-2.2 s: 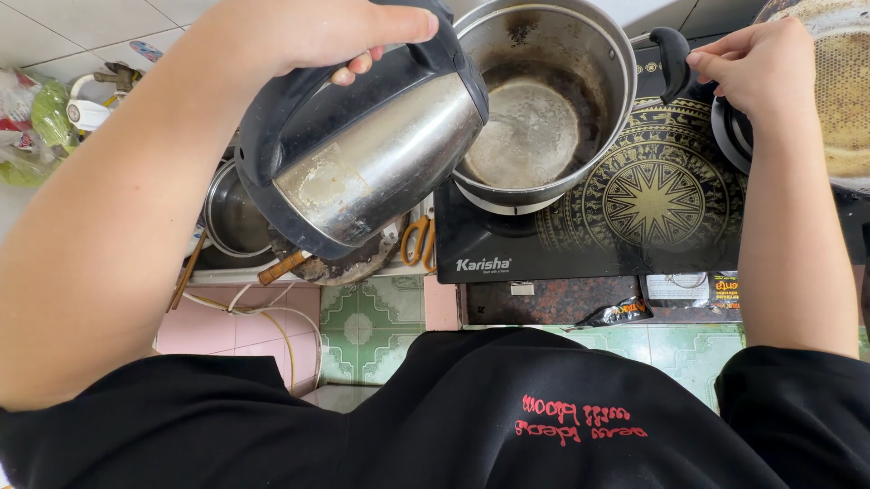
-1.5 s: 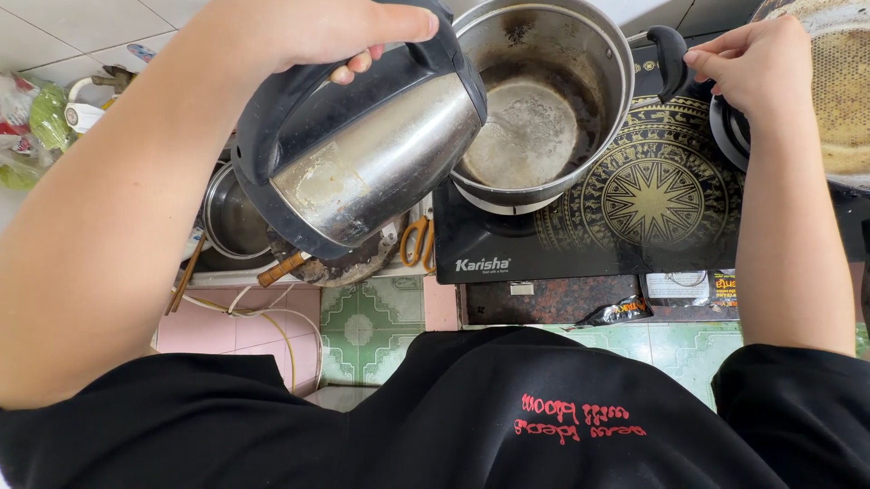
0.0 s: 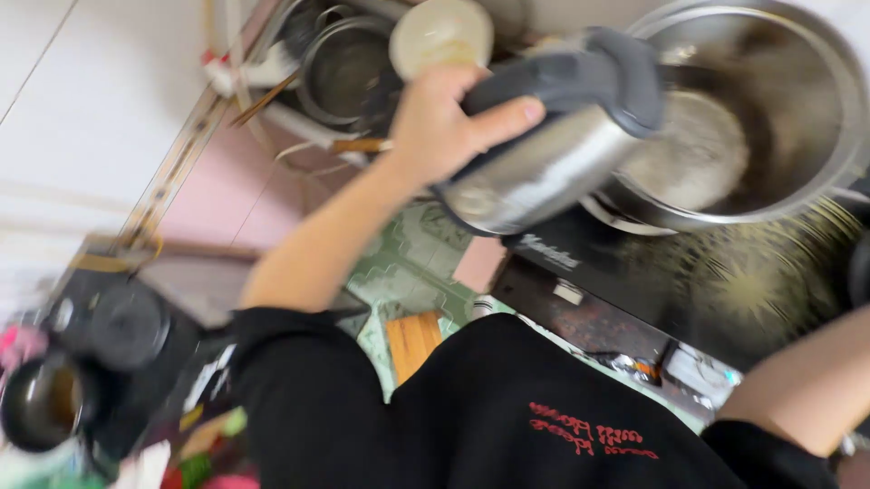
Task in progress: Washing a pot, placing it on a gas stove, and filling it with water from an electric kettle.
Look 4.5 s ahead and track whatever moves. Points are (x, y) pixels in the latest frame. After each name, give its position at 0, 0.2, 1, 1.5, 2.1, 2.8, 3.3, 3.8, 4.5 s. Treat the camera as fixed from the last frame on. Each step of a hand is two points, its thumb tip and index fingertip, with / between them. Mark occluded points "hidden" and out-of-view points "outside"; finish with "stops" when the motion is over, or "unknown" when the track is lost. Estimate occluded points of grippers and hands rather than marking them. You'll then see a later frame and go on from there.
steel electric kettle with black handle: (546, 139) (531, 164) (66, 362) (40, 326) (52, 328) (63, 330) stops
left hand: (533, 118)/(513, 106) (446, 197)/(447, 191) (37, 432)/(48, 430) (6, 385)/(28, 382) (32, 383)/(26, 392) (324, 263)/(293, 235) (467, 259)/(482, 247) (627, 436)/(646, 444) outside

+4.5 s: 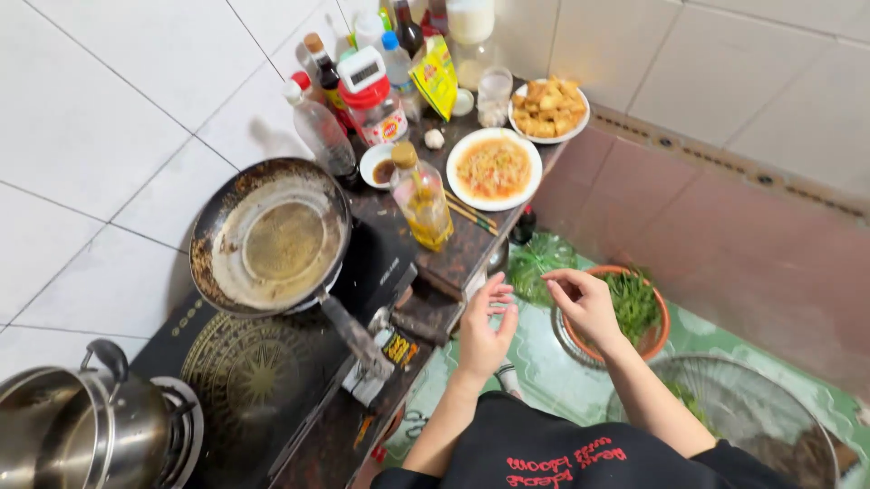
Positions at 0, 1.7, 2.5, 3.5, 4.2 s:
clear plastic jar of white granules: (470, 19) hidden outside outside outside
round blue jar lid: hidden hidden (182, 485) (187, 458) (229, 464)
left hand: (514, 311)/(500, 278) (508, 206)/(504, 199) outside (225, 461)/(168, 451) (273, 457)/(228, 433)

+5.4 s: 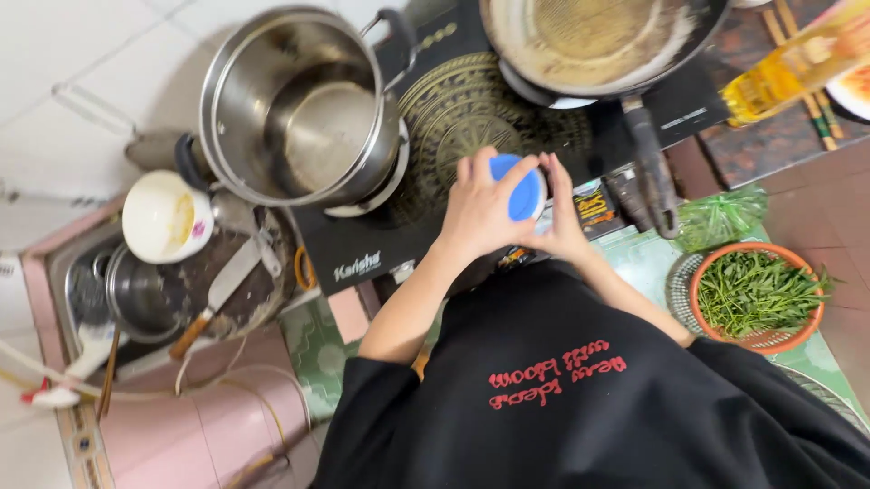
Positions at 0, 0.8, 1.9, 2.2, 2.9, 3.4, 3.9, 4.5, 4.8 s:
clear plastic jar of white granules: (533, 198) (561, 222) (526, 211) (513, 204) (507, 196) stops
round blue jar lid: (514, 187) (533, 221) (437, 237) (430, 235) (437, 236) stops
left hand: (526, 219)/(536, 157) (565, 260)/(548, 166) (395, 233)/(424, 196) (392, 233)/(417, 196) (401, 234)/(426, 198) stops
right hand: (511, 233)/(554, 159) (600, 210)/(551, 188) (574, 206)/(536, 166) (562, 202)/(533, 151) (543, 193)/(534, 141) (544, 200)/(530, 138) (547, 193)/(532, 136) stops

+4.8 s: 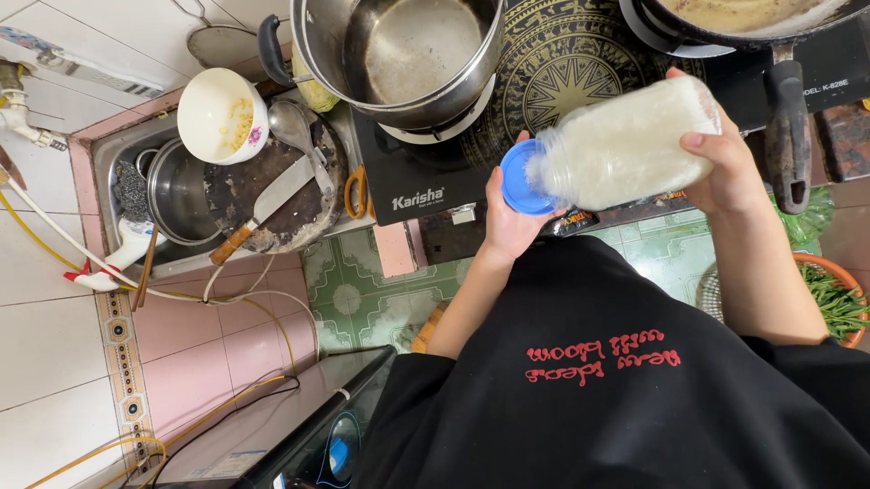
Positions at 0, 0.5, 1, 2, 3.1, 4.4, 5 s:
clear plastic jar of white granules: (627, 141) (632, 139) (631, 140) (604, 157) (801, 353) outside outside
round blue jar lid: (530, 177) (534, 178) (530, 184) outside (847, 361) outside outside
left hand: (495, 165)/(529, 133) (496, 168)/(530, 138) (486, 173)/(524, 140) (408, 9)/outside (809, 437)/outside outside outside
right hand: (691, 134)/(673, 74) (696, 132)/(678, 78) (710, 125)/(648, 106) (665, 142)/(603, 135) (787, 310)/(721, 281) outside outside

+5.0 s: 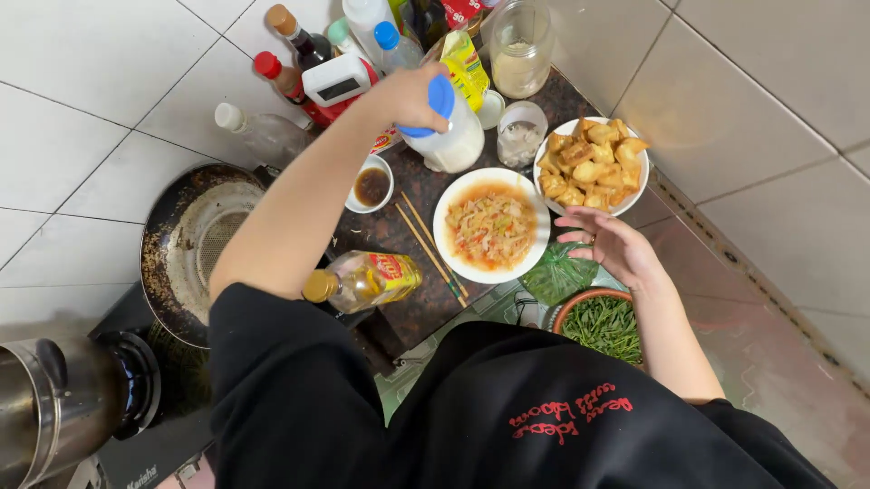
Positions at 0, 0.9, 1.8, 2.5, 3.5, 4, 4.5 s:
clear plastic jar of white granules: (450, 133) (448, 131) (425, 132) stops
yellow cooking oil bottle: (367, 280) (367, 280) (367, 280) (354, 280) hidden hidden (249, 138)
clear bottle with white cap: (269, 136) (269, 136) (269, 136) (269, 136) (294, 121) (294, 119) hidden
left hand: (440, 133)/(446, 74) (443, 145)/(454, 88) (363, 272)/(316, 235) (325, 277)/(296, 276) unknown
right hand: (597, 217)/(566, 210) (559, 214)/(537, 213) (488, 265)/(474, 254) (420, 258)/(413, 235) (271, 100)/(281, 84) (272, 106)/(268, 76) (460, 177)/(454, 167)

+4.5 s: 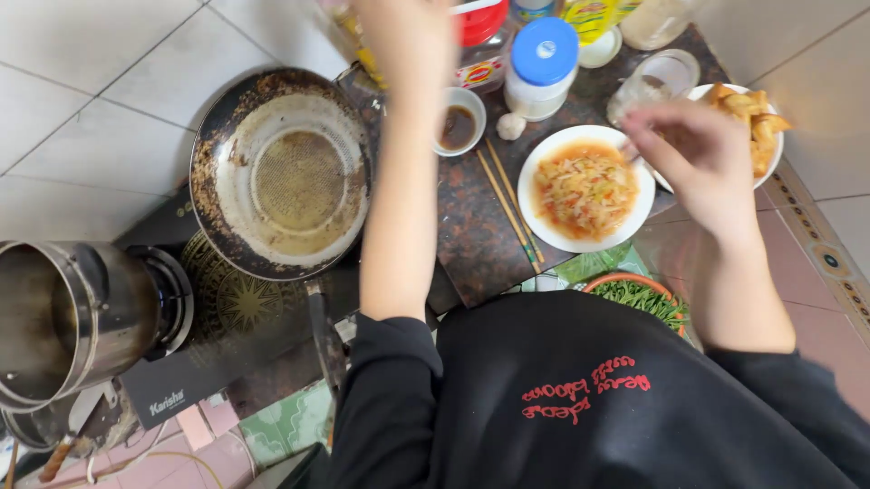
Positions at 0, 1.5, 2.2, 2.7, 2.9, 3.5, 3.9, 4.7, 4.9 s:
right hand: (637, 137)/(631, 123) outside outside outside outside outside outside outside outside

